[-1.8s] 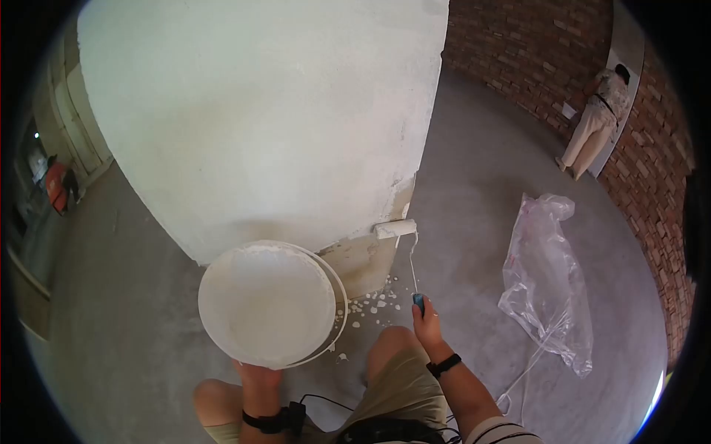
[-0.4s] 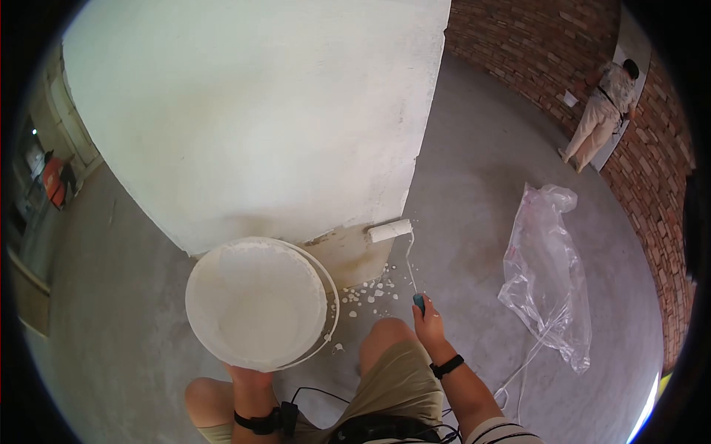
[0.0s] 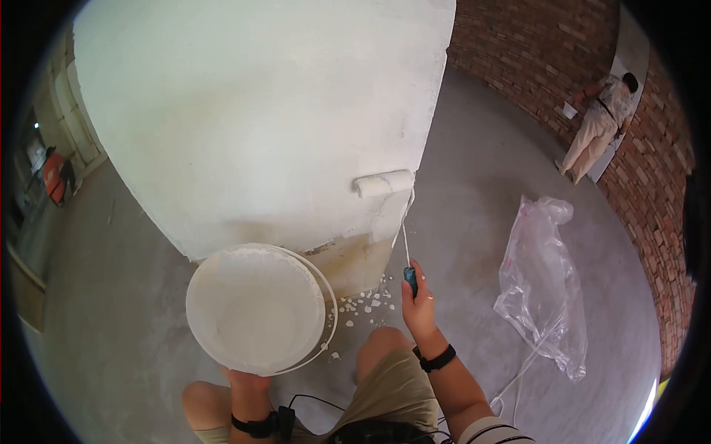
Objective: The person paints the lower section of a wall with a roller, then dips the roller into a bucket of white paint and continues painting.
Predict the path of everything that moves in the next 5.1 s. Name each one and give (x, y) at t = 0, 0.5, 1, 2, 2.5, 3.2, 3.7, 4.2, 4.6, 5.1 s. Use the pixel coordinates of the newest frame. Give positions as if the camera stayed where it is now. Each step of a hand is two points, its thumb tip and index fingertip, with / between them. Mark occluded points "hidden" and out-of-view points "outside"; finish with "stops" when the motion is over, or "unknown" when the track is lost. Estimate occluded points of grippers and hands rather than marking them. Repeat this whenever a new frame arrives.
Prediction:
translucent plastic paint bucket: (257, 309) (244, 307) hidden hidden hidden hidden hidden hidden (155, 324) (179, 328)
paint roller with teal handle: (384, 184) (395, 108) (365, 241) (342, 243) (339, 261) (334, 170) (324, 243) (323, 266) (316, 267) (292, 254)
right hand: (405, 284)/(413, 262) (405, 237)/(415, 215) (391, 321)/(397, 304) (358, 322)/(369, 316) (359, 334)/(371, 327) (356, 285)/(363, 282) (345, 325)/(356, 320) (347, 339)/(356, 334) (346, 338)/(352, 342) (336, 347)/(339, 348)

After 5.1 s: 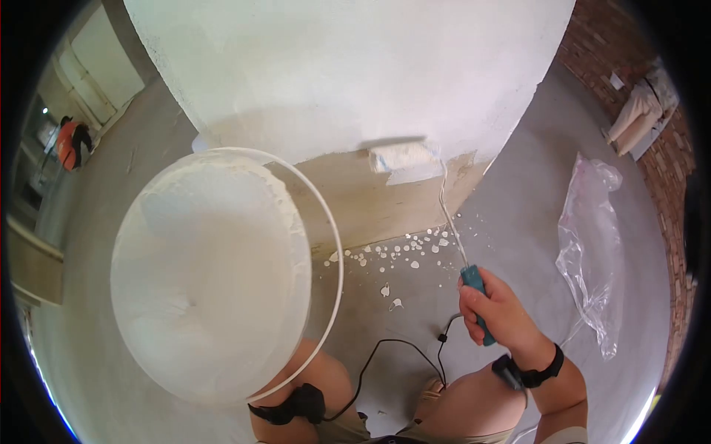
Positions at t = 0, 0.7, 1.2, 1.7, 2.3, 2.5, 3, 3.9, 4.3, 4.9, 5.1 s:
translucent plastic paint bucket: (213, 275) (220, 269) (208, 280) (204, 280) (176, 313) (184, 285) (185, 273) (171, 284) stops
paint roller with teal handle: (402, 157) (375, 158) (370, 183) (367, 201) (332, 126) (342, 167) (347, 199) (247, 138) (299, 191) (293, 157) (247, 96)
left hand: (211, 313)/(228, 268) (206, 314)/(239, 261) (199, 319)/(240, 267) (202, 321)/(233, 269) (185, 340)/(203, 286) (189, 317)/(212, 266) (189, 309)/(210, 265) (169, 319)/(194, 276) (167, 322)/(192, 276) (172, 322)/(197, 276) (175, 321)/(202, 275)
right hand: (464, 290)/(462, 292) (402, 272)/(406, 276) (404, 285)/(409, 284) (388, 289)/(393, 297) (365, 253)/(370, 256) (375, 268)/(381, 267) (376, 292)/(385, 294) (305, 266)/(318, 266) (346, 274)/(358, 268) (359, 267)/(364, 265) (345, 238)/(340, 239)

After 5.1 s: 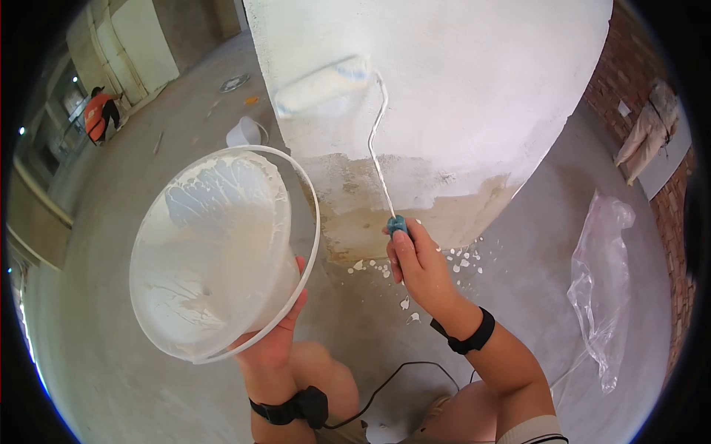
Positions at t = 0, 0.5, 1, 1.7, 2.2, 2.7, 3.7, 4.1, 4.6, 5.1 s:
translucent plastic paint bucket: (216, 255) (226, 252) (237, 248) (245, 247) (252, 245) (259, 243) (273, 243) (274, 245) (277, 242) (279, 240)
paint roller with teal handle: (324, 87) (369, 158) (381, 171) (430, 145) (420, 169) (413, 198) (434, 158) (418, 218) (414, 157) (463, 154)
right hand: (399, 234)/(391, 236) (409, 258)/(408, 262) (423, 270)/(423, 276) (450, 248)/(443, 260) (442, 266)/(437, 278) (434, 287)/(431, 298) (449, 255)/(440, 268) (434, 293)/(431, 305) (447, 264)/(443, 274) (470, 249)/(460, 261)

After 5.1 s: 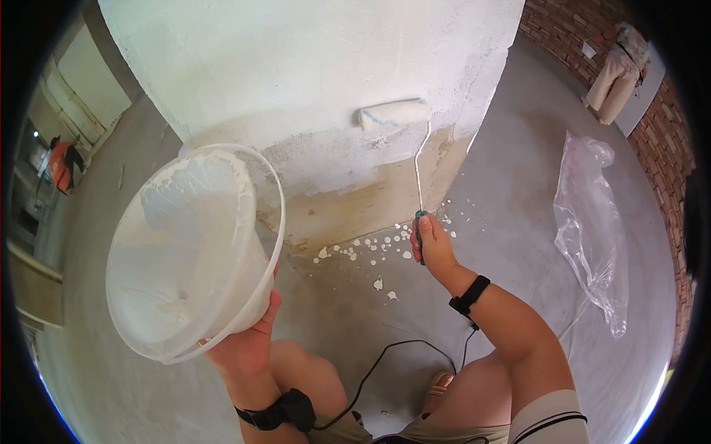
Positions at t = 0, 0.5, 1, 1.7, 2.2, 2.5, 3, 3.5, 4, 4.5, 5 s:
paint roller with teal handle: (394, 114) (389, 180) (484, 45) (449, 104) (437, 157) (437, 170) (500, 47) (475, 112) (457, 166) (512, 99) (464, 83)
right hand: (423, 215)/(415, 231) (426, 255)/(428, 262) (478, 172)/(464, 189) (476, 193)/(466, 214) (472, 227)/(471, 247) (483, 228)/(485, 248) (530, 150)/(512, 176) (505, 190)/(497, 214) (496, 221)/(499, 244) (530, 187)/(520, 211) (494, 177)/(483, 202)

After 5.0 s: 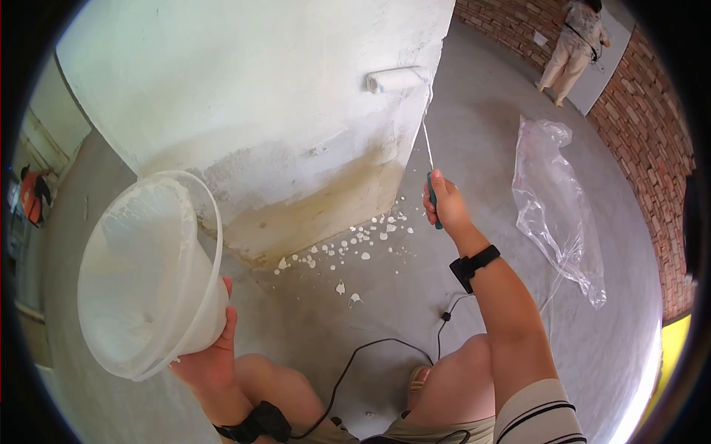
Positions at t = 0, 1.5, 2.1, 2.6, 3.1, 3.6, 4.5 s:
paint roller with teal handle: (398, 80) (391, 154) (415, 117) (396, 174) (415, 59) (403, 86) (462, 84)
right hand: (436, 169)/(428, 195) (435, 213)/(439, 238) (438, 189)/(434, 213) (439, 223)/(443, 242) (452, 153)/(445, 182) (432, 174)/(425, 200) (475, 168)/(468, 190)

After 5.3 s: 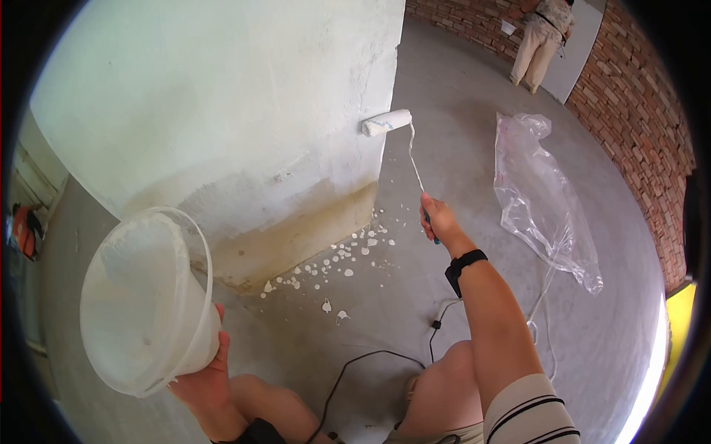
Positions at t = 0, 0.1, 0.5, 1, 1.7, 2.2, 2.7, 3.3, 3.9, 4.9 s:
translucent plastic paint bucket: (148, 302) (148, 301) hidden hidden (142, 312) stops
paint roller with teal handle: (387, 123) (386, 129) (381, 161) (377, 189) (348, 63) (325, 169) (327, 204) (305, 164) (316, 229) (305, 215)
right hand: (423, 192)/(424, 216) (421, 198)/(423, 221) (423, 217)/(430, 237) (422, 230)/(431, 248) (390, 171)/(390, 197) (365, 245)/(369, 256) (370, 263)/(377, 278) (348, 247)/(353, 254) (356, 279)/(367, 297) (349, 276)/(357, 290)

